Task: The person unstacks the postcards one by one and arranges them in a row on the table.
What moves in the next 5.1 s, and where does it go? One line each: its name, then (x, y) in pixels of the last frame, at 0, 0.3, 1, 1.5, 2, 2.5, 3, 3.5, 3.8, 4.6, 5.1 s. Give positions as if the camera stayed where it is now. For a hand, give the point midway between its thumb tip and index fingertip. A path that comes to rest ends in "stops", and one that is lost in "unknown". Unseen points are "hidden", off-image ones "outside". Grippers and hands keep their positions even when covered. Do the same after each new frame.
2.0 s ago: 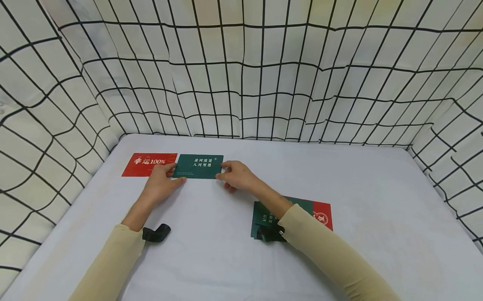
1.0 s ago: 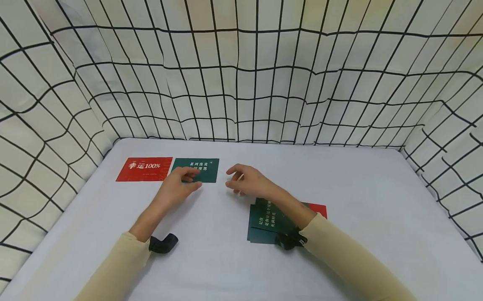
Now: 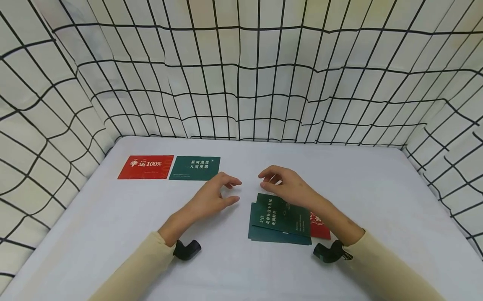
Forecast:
green postcard with small text and illustration: (281, 215) (281, 215) (281, 215) (282, 214) (282, 214) (282, 214) (282, 211) (281, 209) (280, 207) (278, 203) (273, 192)
left hand: (230, 191) (238, 196) (250, 204) (253, 208) (254, 208) (254, 207) (254, 207) (254, 207) (252, 205) (249, 203) (249, 193)
right hand: (250, 182) (258, 185) (270, 194) (272, 207) (270, 214) (271, 213) (271, 210) (272, 211) (274, 209) (273, 209) (269, 199)

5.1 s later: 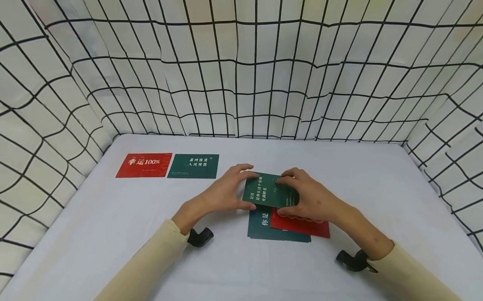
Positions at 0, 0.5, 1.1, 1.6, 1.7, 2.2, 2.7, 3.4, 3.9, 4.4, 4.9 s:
green postcard with small text and illustration: (271, 191) (266, 187) (258, 180) (255, 178) (254, 177) (252, 175) (249, 172) (245, 169) stops
left hand: (248, 191) (245, 187) (237, 181) (233, 180) (232, 179) (230, 177) (228, 173) (223, 168) stops
right hand: (267, 197) (261, 194) (256, 186) (252, 184) (252, 184) (250, 181) (247, 178) (241, 174) stops

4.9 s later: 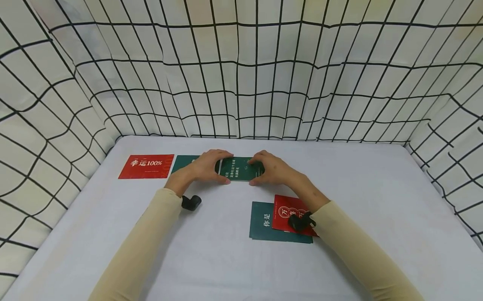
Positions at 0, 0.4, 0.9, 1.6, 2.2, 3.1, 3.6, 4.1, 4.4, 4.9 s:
left hand: (223, 168) (223, 167) (223, 168) (223, 169) (237, 172) (257, 191) (264, 198) (269, 205) (272, 208) (274, 211)
right hand: (240, 173) (240, 173) (241, 173) (253, 174) (264, 181) (282, 191) (290, 201) (294, 212) (294, 217) (294, 219)

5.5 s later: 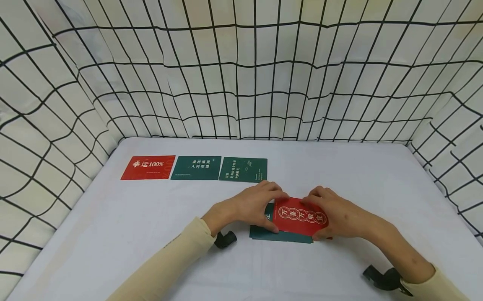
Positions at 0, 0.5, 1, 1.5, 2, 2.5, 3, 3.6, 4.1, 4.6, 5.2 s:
red postcard with circled characters: (302, 217) (302, 216) (301, 216) (300, 212) (300, 207) (299, 201) (298, 191) (296, 183) (292, 176) (289, 173) (287, 168)
left hand: (274, 213) (274, 214) (273, 213) (272, 210) (272, 207) (271, 202) (272, 192) (269, 185) (265, 179) (262, 176) (261, 171)
right hand: (295, 219) (296, 219) (295, 219) (296, 218) (296, 214) (295, 208) (295, 199) (295, 190) (295, 179) (295, 173) (299, 167)

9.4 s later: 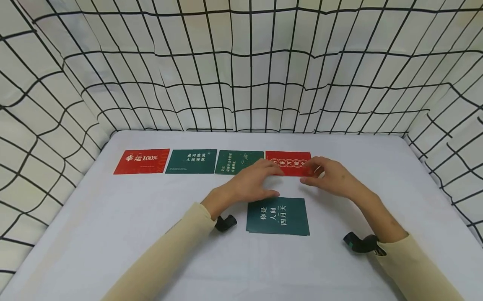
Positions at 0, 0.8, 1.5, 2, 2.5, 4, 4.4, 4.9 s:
teal postcard with three lines of text: (278, 216) (278, 216) (278, 215) (278, 215) (278, 214) (281, 201) (285, 187) (285, 178)
left hand: (271, 186) (263, 205) (261, 213) (263, 212) (263, 212) (264, 202) (267, 188) (266, 180)
right hand: (293, 175) (280, 208) (279, 215) (281, 216) (279, 216) (282, 204) (287, 189) (292, 179)

